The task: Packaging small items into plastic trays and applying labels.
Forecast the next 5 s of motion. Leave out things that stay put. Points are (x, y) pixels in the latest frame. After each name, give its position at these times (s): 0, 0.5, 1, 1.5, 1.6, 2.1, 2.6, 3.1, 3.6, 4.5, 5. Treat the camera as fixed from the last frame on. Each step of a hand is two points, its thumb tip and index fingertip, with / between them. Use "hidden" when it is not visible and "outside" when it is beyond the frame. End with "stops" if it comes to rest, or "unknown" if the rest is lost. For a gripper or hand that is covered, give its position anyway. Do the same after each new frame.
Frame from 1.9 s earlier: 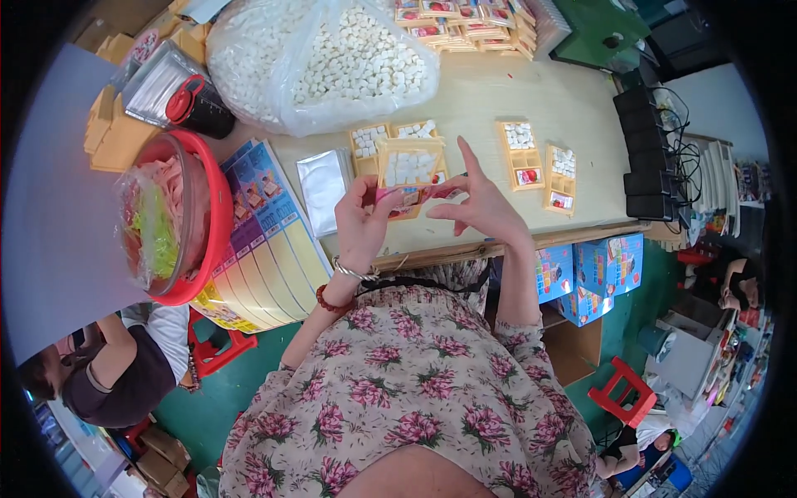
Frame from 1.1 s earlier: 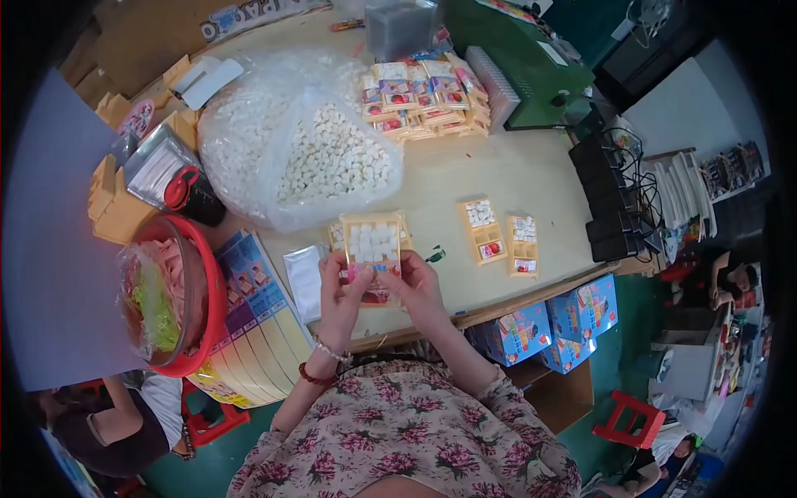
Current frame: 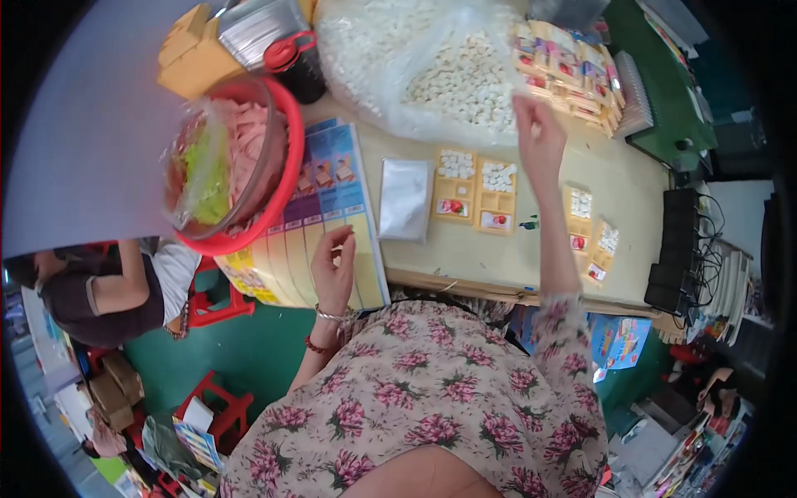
yellow label strip: hidden (243, 272) (239, 274) (243, 269) (243, 269) (263, 253) (349, 246) (405, 202) (404, 197) (401, 199) (468, 225)
clear plastic tray cover: hidden hidden hidden hidden hidden hidden hidden (408, 181) (408, 181) (404, 185) (471, 232)
left hand: (349, 244)/(340, 229) (271, 301)/(284, 297) (247, 296)/(244, 289) (253, 294)/(254, 289) (255, 295)/(257, 290) (288, 317)/(301, 323) (328, 240)/(328, 228) (387, 198)/(376, 196) (385, 193)/(372, 192) (387, 200)/(380, 194) (453, 230)/(452, 216)
right hand: (515, 110)/(516, 99) (350, 267)/(344, 262) (252, 302)/(241, 297) (251, 301)/(246, 297) (251, 299)/(248, 295) (266, 281)/(258, 277) (391, 286)/(382, 259) (428, 209)/(440, 217) (421, 203)/(441, 204) (416, 206)/(440, 206) (492, 223)/(501, 235)

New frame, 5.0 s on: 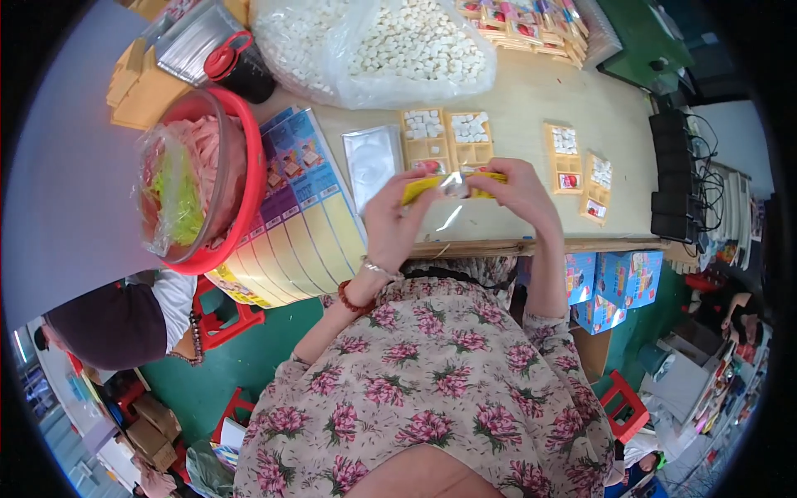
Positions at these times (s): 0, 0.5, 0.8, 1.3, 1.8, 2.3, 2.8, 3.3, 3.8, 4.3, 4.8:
yellow candy tray: (472, 146) (470, 147) (492, 156) (502, 164) (505, 169) (499, 172) (469, 167) (424, 146) (447, 153) (528, 6) hidden
yellow label strip: (452, 186) (475, 152) (499, 164) (499, 169) (500, 173) (486, 172) (468, 182) (438, 161) (449, 166) (527, 12) hidden
clear plastic tray cover: (452, 190) (471, 147) (491, 154) (501, 162) (504, 166) (499, 169) (469, 163) (422, 143) (445, 150) (528, 4) hidden
left hand: (432, 192)/(428, 179) (462, 156)/(456, 151) (482, 176)/(482, 151) (492, 169)/(444, 134) (490, 174)/(460, 133) (471, 174)/(424, 124) (452, 167)/(449, 150) (417, 157)/(410, 149) (434, 155)/(433, 147) (425, 161)/(429, 142) (329, 224)/(333, 212)
right hand: (472, 177)/(485, 188) (486, 147)/(505, 152) (505, 161)/(524, 173) (513, 171)/(525, 184) (515, 184)/(517, 189) (501, 192)/(496, 189) (471, 195)/(468, 186) (492, 181)/(508, 154) (462, 180)/(459, 167) (532, 5)/(546, 6) (550, 23)/(557, 19)

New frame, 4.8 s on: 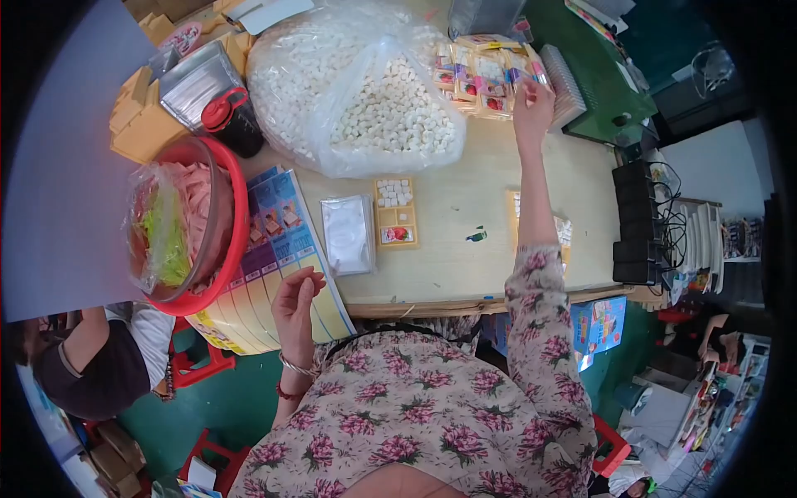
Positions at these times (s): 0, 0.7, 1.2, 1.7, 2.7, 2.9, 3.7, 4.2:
yellow label strip: (213, 336) (213, 336) (213, 336) (205, 331) (231, 372) (264, 344) (352, 236) (351, 234)
left hand: (307, 280)/(310, 269) (248, 349)/(257, 345) (212, 365)/(213, 361) (219, 363)/(222, 362) (216, 360)/(231, 349) (235, 333)/(236, 311) (312, 231)/(299, 218) (314, 233)/(289, 221)
right hand: (520, 89)/(526, 84) (339, 300)/(333, 295) (235, 339)/(231, 334) (221, 361)/(213, 361) (242, 379)/(233, 380) (303, 368)/(285, 364) (372, 241)/(389, 250) (365, 232)/(388, 243)

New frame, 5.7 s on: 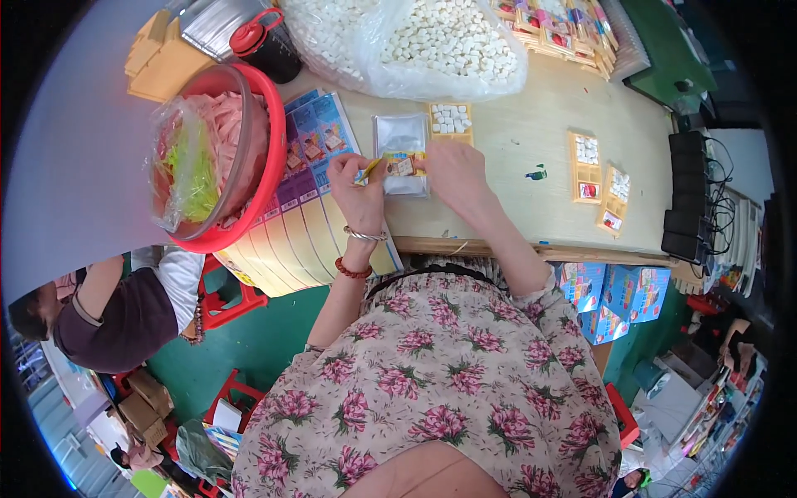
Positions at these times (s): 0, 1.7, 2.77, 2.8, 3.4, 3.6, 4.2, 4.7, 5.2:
yellow label strip: (397, 166) (393, 158) (392, 158) (392, 158) (384, 154) (385, 153) (395, 160) (390, 152) (410, 149)
clear plastic tray cover: (402, 149) (402, 149) (395, 145) (396, 145) (388, 140) (391, 142) (398, 144) (393, 135) (413, 132)
left hand: (382, 164)/(370, 168) (376, 157)/(361, 161) (371, 158)/(363, 162) (374, 158)/(366, 162) (357, 151)/(356, 145) (360, 151)/(357, 146) (368, 155)/(361, 149) (366, 156)/(344, 135) (377, 181)/(386, 174)
right hand: (412, 164)/(434, 164) (409, 155)/(434, 157) (409, 156)/(428, 161) (409, 154)/(428, 156) (411, 147)/(428, 161) (411, 151)/(429, 158) (420, 159)/(443, 166) (420, 153)/(429, 164) (441, 150)/(444, 158)

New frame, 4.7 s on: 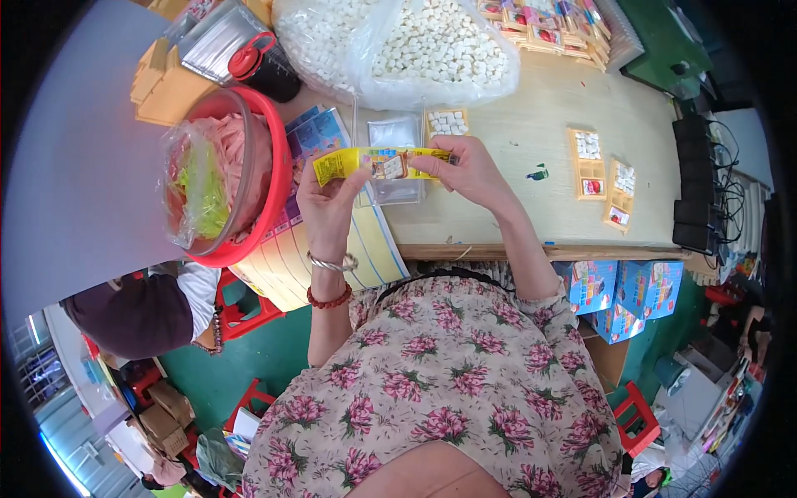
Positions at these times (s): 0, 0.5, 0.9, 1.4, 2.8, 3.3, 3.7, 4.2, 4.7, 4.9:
yellow candy tray: (447, 126) (447, 126) (447, 126) (447, 126) (493, 167) (499, 169) (491, 170) (494, 171) (494, 178) (498, 178)
yellow label strip: (386, 163) (405, 159) (399, 179) (412, 186) (580, 191) (492, 175) (483, 175) (484, 178) (485, 184) (488, 184)
clear plastic tray cover: (389, 147) (407, 142) (401, 164) (422, 166) (587, 186) (492, 166) (486, 167) (488, 167) (490, 173) (494, 173)
clear plastic tray cover: hidden (403, 150) (399, 169) (395, 165) hidden (341, 164) stops
left hand: (363, 169)/(341, 150) (375, 193)/(384, 185) (377, 208)/(375, 209) (395, 217)/(384, 218) (503, 233)/(507, 201) (476, 183)/(467, 153) (482, 149)/(461, 131) (482, 156)/(479, 117) (483, 161)/(486, 120) (488, 159)/(482, 110)
right hand: (415, 162)/(426, 173) (435, 158)/(440, 165) (428, 172)/(438, 183) (437, 176)/(439, 185) (597, 207)/(587, 200) (502, 174)/(517, 185) (497, 176)/(510, 187) (500, 186)/(510, 192) (497, 192)/(501, 187) (500, 193)/(500, 191)

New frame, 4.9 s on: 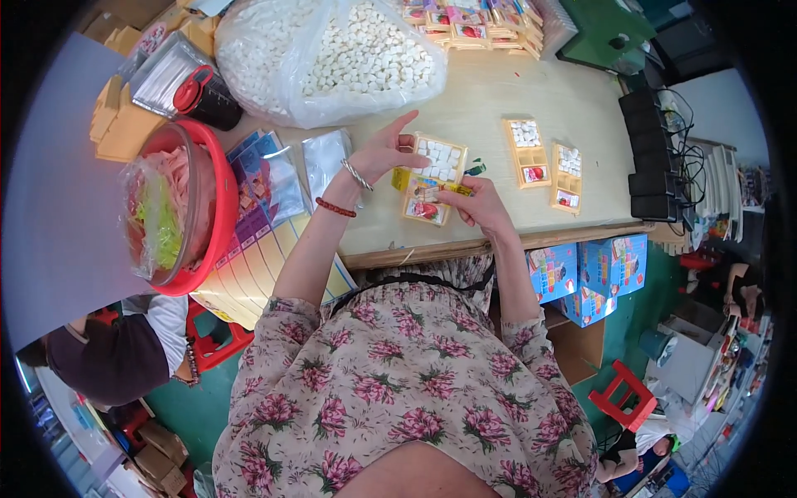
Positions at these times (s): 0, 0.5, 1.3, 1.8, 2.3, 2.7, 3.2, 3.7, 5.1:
yellow candy tray: (435, 179) (432, 174) (355, 156) (403, 163) (483, 7) hidden hidden hidden hidden
yellow label strip: (430, 187) (430, 181) (372, 171) (403, 186) (483, 12) hidden hidden hidden hidden
clear plastic tray cover: (435, 176) (431, 171) (352, 153) (401, 162) (483, 5) hidden hidden hidden hidden
clear plastic tray cover: (283, 184) (283, 184) (283, 184) (283, 184) (283, 184) (283, 184) (287, 183) (276, 195) (331, 170)
left hand: (426, 162)/(418, 115) (413, 176)/(412, 164) (355, 174)/(354, 163) (399, 185)/(395, 158) (339, 224)/(340, 212) (327, 219)/(323, 204) (294, 205)/(263, 197) (275, 212)/(276, 209) (314, 268)/(305, 255)
right hand: (442, 194)/(443, 192) (434, 187)/(434, 187) (439, 187)/(450, 158) (418, 182)/(418, 171) (490, 6)/(508, 3) outside (418, 107)/(410, 104) (358, 195)/(355, 185) (324, 178)/(317, 141)

